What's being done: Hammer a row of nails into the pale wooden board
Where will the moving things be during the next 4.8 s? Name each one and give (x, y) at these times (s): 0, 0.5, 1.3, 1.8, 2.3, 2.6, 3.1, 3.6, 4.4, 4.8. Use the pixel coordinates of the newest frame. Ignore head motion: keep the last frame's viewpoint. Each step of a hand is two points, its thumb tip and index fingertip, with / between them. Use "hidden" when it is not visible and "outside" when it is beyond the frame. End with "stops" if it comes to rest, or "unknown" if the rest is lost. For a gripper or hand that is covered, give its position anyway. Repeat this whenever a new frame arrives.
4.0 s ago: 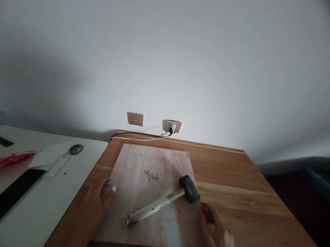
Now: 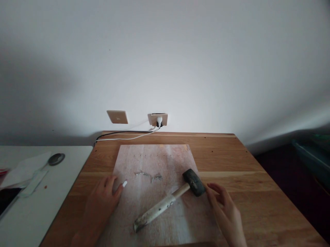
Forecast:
black rubber mallet with wooden handle: (177, 194) (177, 194) (177, 194) (191, 210) (208, 195) (209, 195) (208, 183) (214, 183) stops
pale wooden board: (157, 189) (167, 194) (164, 193) stops
small metal nail: hidden hidden hidden hidden hidden (150, 174) (158, 168) (189, 160) (192, 160) (192, 160)
left hand: (118, 182)/(117, 179) (128, 185)/(127, 181) (141, 187)/(143, 185) (143, 186)/(144, 187) (141, 176)/(146, 176) (143, 173)/(151, 173) (154, 167)/(159, 170) (183, 160)/(190, 162) (189, 160)/(194, 161) (187, 161)/(193, 161)
right hand: (209, 190)/(209, 186) (230, 204)/(235, 206) (192, 203)/(187, 195) (190, 199)/(189, 204) (206, 193)/(203, 187) (209, 199)/(199, 191) (208, 192)/(206, 178) (213, 187)/(214, 177) (213, 190)/(210, 178) (211, 189)/(206, 185)

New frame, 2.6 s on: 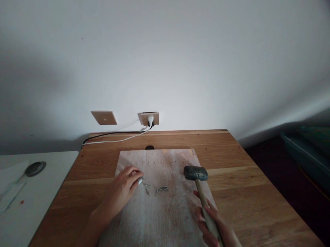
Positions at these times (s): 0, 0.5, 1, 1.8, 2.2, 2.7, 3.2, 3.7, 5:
black rubber mallet with wooden handle: (203, 197) (208, 183) (222, 184) (223, 183) (224, 185) (216, 187) (214, 199) (203, 187) (201, 186)
small metal nail: (142, 178) (151, 171) (182, 160) stops
left hand: (135, 178)/(144, 176) (146, 171)/(151, 174) (177, 161)/(183, 162) (183, 160)/(188, 161) (181, 162)/(187, 161) (181, 162)/(186, 160) (179, 162)/(186, 157) stops
right hand: (203, 202)/(193, 192) (203, 193)/(200, 178) (207, 188)/(208, 176) (207, 191)/(204, 177) (205, 190)/(200, 185) (204, 190)/(201, 183) (204, 189)/(202, 184) (200, 188)/(199, 181) (201, 190)/(200, 182)

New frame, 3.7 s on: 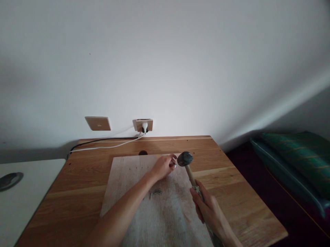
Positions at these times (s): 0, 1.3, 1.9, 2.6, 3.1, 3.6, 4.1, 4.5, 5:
left hand: (172, 167)/(178, 161) (172, 167)/(178, 161) (172, 167)/(178, 161) (171, 167)/(179, 159) (171, 167)/(179, 160) (172, 167)/(179, 160) (171, 167)/(179, 160) (172, 168)/(177, 160) (137, 192)/(142, 191)
right hand: (191, 188)/(189, 183) (192, 189)/(190, 183) (191, 189)/(190, 182) (190, 189)/(188, 183) (190, 189)/(188, 183) (191, 189)/(189, 183) (190, 189)/(188, 183) (194, 191)/(192, 186) (195, 194)/(193, 190)

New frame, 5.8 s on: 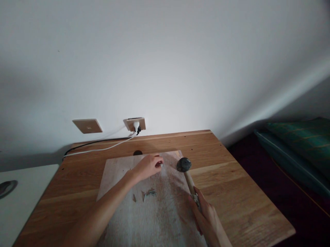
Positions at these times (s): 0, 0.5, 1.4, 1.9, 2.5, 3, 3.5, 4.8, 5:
black rubber mallet with wooden handle: (192, 187) (192, 186) (177, 184) (176, 183) (184, 192) (183, 195) (189, 194) (171, 184) (171, 185)
small metal nail: hidden hidden hidden hidden hidden (148, 197) (156, 163) stops
left hand: (157, 166)/(162, 168) (162, 165)/(166, 168) (159, 167)/(166, 157) (158, 167)/(166, 156) (151, 186)/(153, 180) (144, 194)/(150, 197) (153, 164)/(159, 164) (151, 168)/(159, 158) (151, 168)/(159, 158)
right hand: (190, 194)/(190, 189) (190, 194)/(189, 189) (175, 190)/(176, 184) (173, 190)/(174, 184) (182, 201)/(183, 192) (183, 205)/(181, 197) (189, 207)/(189, 197) (167, 190)/(170, 184) (167, 191)/(170, 185)

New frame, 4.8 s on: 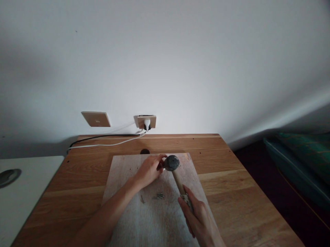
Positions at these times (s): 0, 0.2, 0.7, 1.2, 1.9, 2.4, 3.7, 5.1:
black rubber mallet with wooden handle: (181, 187) (180, 188) (180, 189) (181, 189) (184, 200) (184, 200) (175, 186) (181, 197)
small metal nail: (142, 200) (142, 200) (142, 200) (142, 200) (143, 201) (157, 165) stops
left hand: (159, 168)/(168, 158) (158, 169)/(167, 159) (157, 168)/(167, 158) (158, 168)/(167, 157) (140, 202)/(143, 207) (151, 165)/(158, 164) (152, 169)/(161, 159) (153, 203)/(156, 198)
right hand: (178, 195)/(178, 188) (178, 195)/(178, 188) (177, 196)/(177, 189) (179, 196)/(178, 188) (189, 216)/(184, 201) (189, 215)/(183, 201) (172, 194)/(172, 187) (184, 211)/(183, 198)

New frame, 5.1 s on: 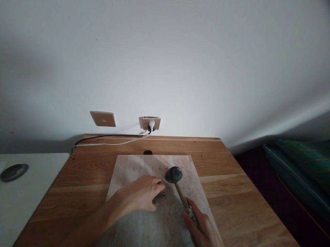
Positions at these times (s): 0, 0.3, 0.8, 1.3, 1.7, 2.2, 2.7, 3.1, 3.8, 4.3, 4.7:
black rubber mallet with wooden handle: (183, 198) (183, 199) (183, 199) (183, 199) (179, 195) (170, 186) (170, 187) (169, 188) (168, 188) (177, 194) (182, 199)
small metal nail: hidden (157, 195) (152, 165) stops
left hand: (155, 202)/(159, 198) (155, 194)/(158, 196) (147, 168)/(153, 168) (148, 168)/(153, 168) (148, 168)/(155, 167) (148, 169)/(156, 160) (147, 169)/(156, 158) (146, 169)/(156, 159) (148, 168)/(157, 159) (153, 175)/(156, 170) (162, 198)/(162, 196)
right hand: (186, 211)/(184, 200) (186, 215)/(183, 201) (186, 211)/(185, 201) (186, 212)/(184, 200) (180, 206)/(179, 195) (168, 193)/(167, 186) (168, 195)/(168, 187) (168, 196)/(167, 188) (168, 198)/(167, 188) (179, 207)/(179, 195) (187, 212)/(183, 201)

